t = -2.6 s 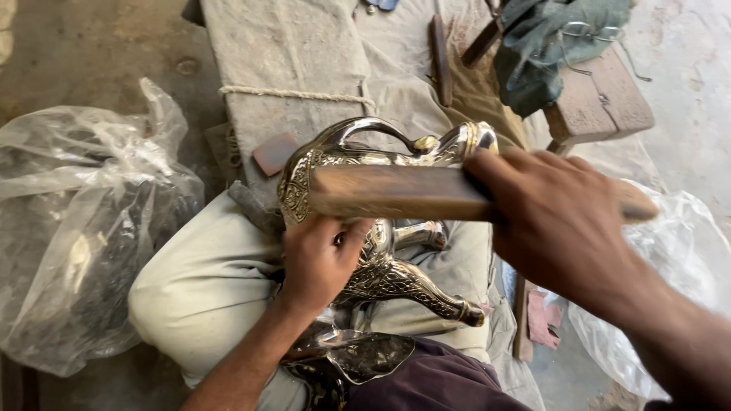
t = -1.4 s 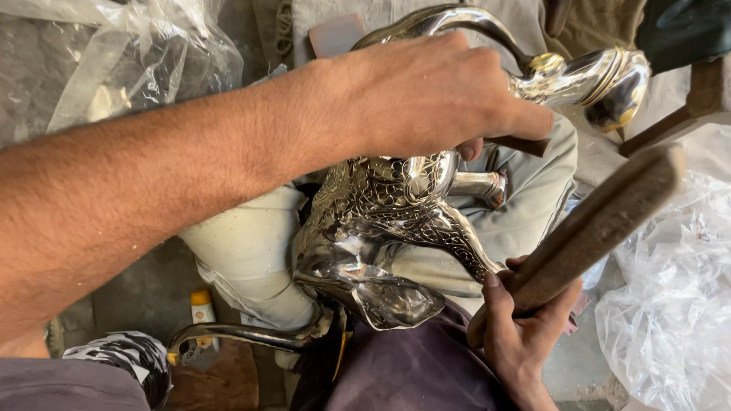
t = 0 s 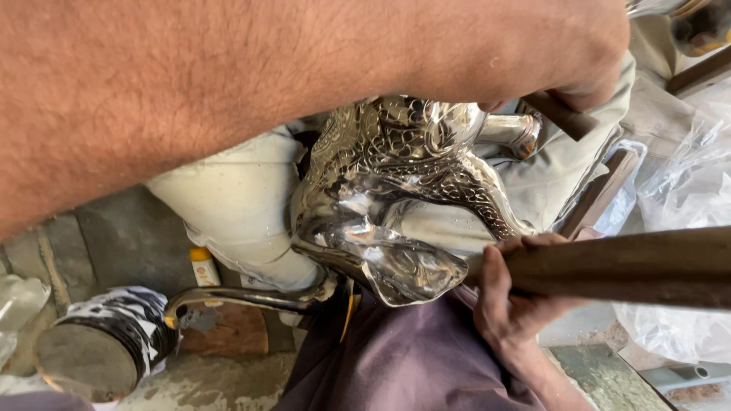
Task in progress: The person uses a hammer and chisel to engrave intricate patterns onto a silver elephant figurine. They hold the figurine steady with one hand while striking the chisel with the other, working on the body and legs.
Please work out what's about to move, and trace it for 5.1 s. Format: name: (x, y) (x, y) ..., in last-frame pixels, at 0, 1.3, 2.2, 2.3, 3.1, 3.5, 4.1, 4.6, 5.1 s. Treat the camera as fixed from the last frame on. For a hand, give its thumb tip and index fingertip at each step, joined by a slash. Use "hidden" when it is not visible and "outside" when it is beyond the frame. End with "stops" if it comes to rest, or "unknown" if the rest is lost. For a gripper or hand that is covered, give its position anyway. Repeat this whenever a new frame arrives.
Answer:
wooden mallet stick: (617, 268) (619, 172) (728, 207) (730, 138) (645, 144) (716, 208) (671, 193) (623, 177) (626, 139)
small metal chisel: (554, 112) (532, 99) (548, 74) (542, 73) (578, 104) (579, 126) (583, 133) (553, 143) (576, 120)
engraved silver elephant figurine: (400, 131) (381, 149) (408, 149) (405, 152) (406, 164) (409, 169) (408, 169) (410, 171) (415, 165)
left hand: (566, 79)/(579, 78) (525, 59)/(528, 56) (500, 63)/(554, 35) (496, 54)/(557, 27) (538, 103)/(610, 66) (536, 87)/(577, 81) (542, 82)/(558, 88) (524, 107)/(551, 100) (534, 114)/(584, 84)
right hand: (501, 256)/(557, 253) (566, 231)/(644, 202) (632, 209)/(685, 178) (632, 218)/(681, 188) (620, 192)/(668, 183) (645, 194)/(712, 181) (584, 176)/(640, 165) (560, 188)/(613, 178) (622, 182)/(647, 168)

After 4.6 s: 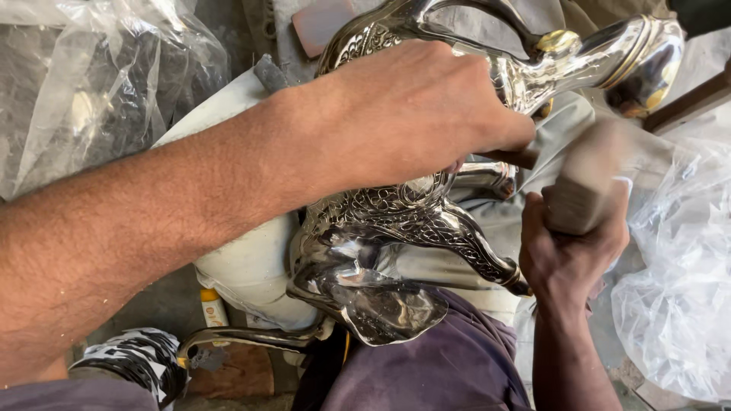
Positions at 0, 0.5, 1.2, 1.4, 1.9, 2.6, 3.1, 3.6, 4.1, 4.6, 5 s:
wooden mallet stick: (585, 183) (587, 148) (648, 210) (635, 214) (625, 197) (589, 190) (640, 195) (507, 63) (552, 36) (518, 5) (536, 18)
small metal chisel: (508, 156) (522, 136) (507, 157) (508, 157) (505, 155) (500, 156) (511, 158) (349, 150) (379, 116) (395, 104) (402, 101)
engraved silver elephant figurine: (388, 188) (390, 183) (371, 189) (369, 189) (365, 189) (362, 192) (365, 203) (395, 180) (401, 179) stops
left hand: (480, 127)/(502, 120) (488, 133)/(523, 106) (473, 106)/(476, 113) (473, 107)/(480, 112) (469, 118)/(466, 117) (462, 121)/(461, 118) (467, 114)/(467, 116) (399, 117)/(380, 90) (423, 115)/(407, 101) (424, 109)/(409, 90) (426, 111)/(409, 99)
right hand: (532, 196)/(576, 184) (590, 187)/(608, 173) (551, 203)/(600, 188) (545, 210)/(600, 197) (532, 206)/(565, 194) (524, 194)/(547, 187) (520, 207)/(551, 197) (650, 51)/outside (681, 4)/outside (657, 14)/outside (664, 39)/outside

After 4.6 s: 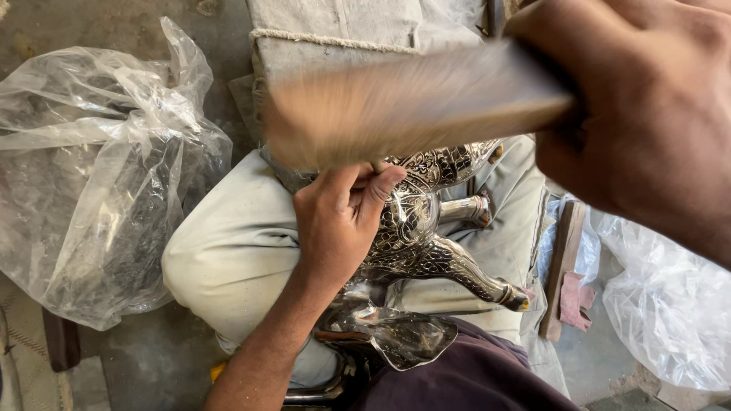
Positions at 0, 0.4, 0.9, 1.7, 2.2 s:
wooden mallet stick: (445, 100) (461, 97) (483, 102) (557, 71) (596, 167)
small metal chisel: (375, 171) (379, 167) (383, 163) (383, 158) (273, 186)
engraved silver elephant figurine: (391, 223) (390, 223) (390, 224) (386, 223) (385, 207)
left hand: (398, 171)/(383, 159) (399, 172)/(384, 165) (401, 172)/(385, 163) (405, 169)/(386, 160) (298, 186)/(281, 176)
right hand: (532, 96)/(522, 41) (547, 101)/(535, 75) (548, 104)/(522, 60) (558, 105)/(524, 63) (577, 215)/(608, 196)

